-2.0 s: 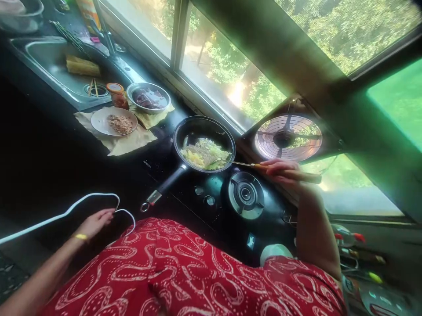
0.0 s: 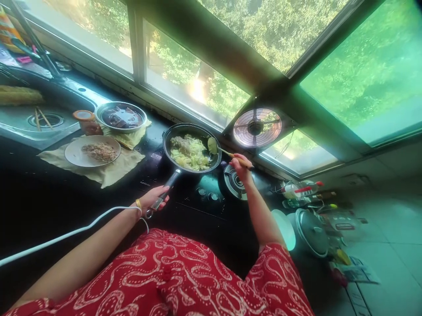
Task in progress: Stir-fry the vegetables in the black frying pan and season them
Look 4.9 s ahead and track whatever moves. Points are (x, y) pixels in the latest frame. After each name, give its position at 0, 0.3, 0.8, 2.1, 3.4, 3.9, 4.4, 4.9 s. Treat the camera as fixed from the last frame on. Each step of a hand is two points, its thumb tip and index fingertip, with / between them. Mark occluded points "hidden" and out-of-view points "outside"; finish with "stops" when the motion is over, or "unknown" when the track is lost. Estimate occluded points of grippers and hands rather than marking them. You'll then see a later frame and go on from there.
metal spatula with wooden handle: (229, 154) (220, 149) (222, 172) (239, 160) (221, 147) (229, 144) (211, 144) (235, 140)
right hand: (233, 158)/(233, 156) (226, 152)/(227, 150) (226, 184)/(222, 180) (249, 169)/(245, 167) (218, 139)/(219, 143) (235, 139)/(236, 141) (218, 138)/(218, 140) (237, 136)/(238, 136)

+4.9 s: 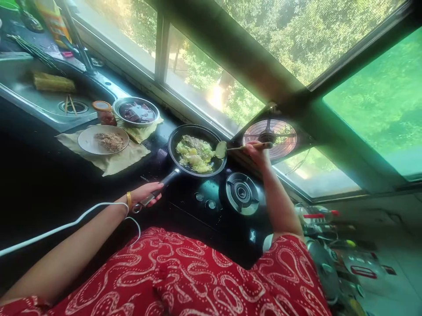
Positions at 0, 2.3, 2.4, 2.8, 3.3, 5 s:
metal spatula with wooden handle: (242, 148) hidden (216, 175) (236, 159) (222, 153) (236, 154)
left hand: (168, 185)/(163, 187) (168, 184)/(163, 188) (167, 184)/(164, 187) (166, 184)/(165, 187) (167, 185)/(164, 188) (81, 229)/(72, 236)

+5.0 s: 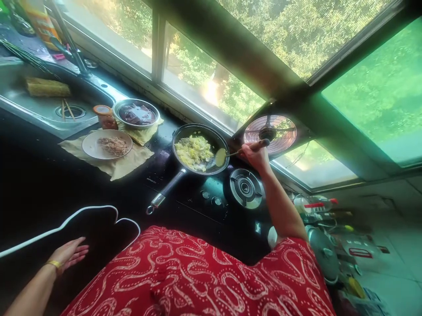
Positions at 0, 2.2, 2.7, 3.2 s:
metal spatula with wooden handle: (241, 151) (213, 178) stops
right hand: (242, 145)/(243, 147) (267, 225)/(267, 217) (305, 261)/(298, 257) (290, 256)/(285, 252)

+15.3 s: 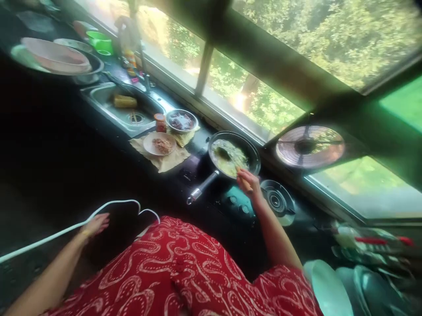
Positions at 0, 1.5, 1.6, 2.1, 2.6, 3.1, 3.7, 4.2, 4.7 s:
metal spatula with wooden handle: (237, 170) (221, 174) stops
small seasoning jar: (161, 125) (158, 124) (158, 126) (163, 145) (192, 134) (216, 129) (226, 131) (224, 130) (220, 130)
orange and white jar lid: (159, 117) (162, 120) (162, 123) (171, 145) (224, 195) (218, 246) (226, 255) (227, 251) (226, 243)
left hand: (114, 210)/(108, 219) (161, 142)/(167, 135) (161, 143)/(168, 137) (163, 157)/(172, 157) (189, 139)/(198, 132) (213, 132)/(218, 128) (222, 135)/(227, 130) (219, 135)/(224, 129) (217, 134)/(222, 128)
right hand: (237, 177)/(234, 175) (149, 115)/(169, 124) (150, 118)/(168, 128) (163, 145)/(172, 141) (231, 189)/(233, 190) (229, 245)/(227, 241) (237, 255)/(232, 249) (237, 251)/(233, 246) (237, 241)/(234, 236)

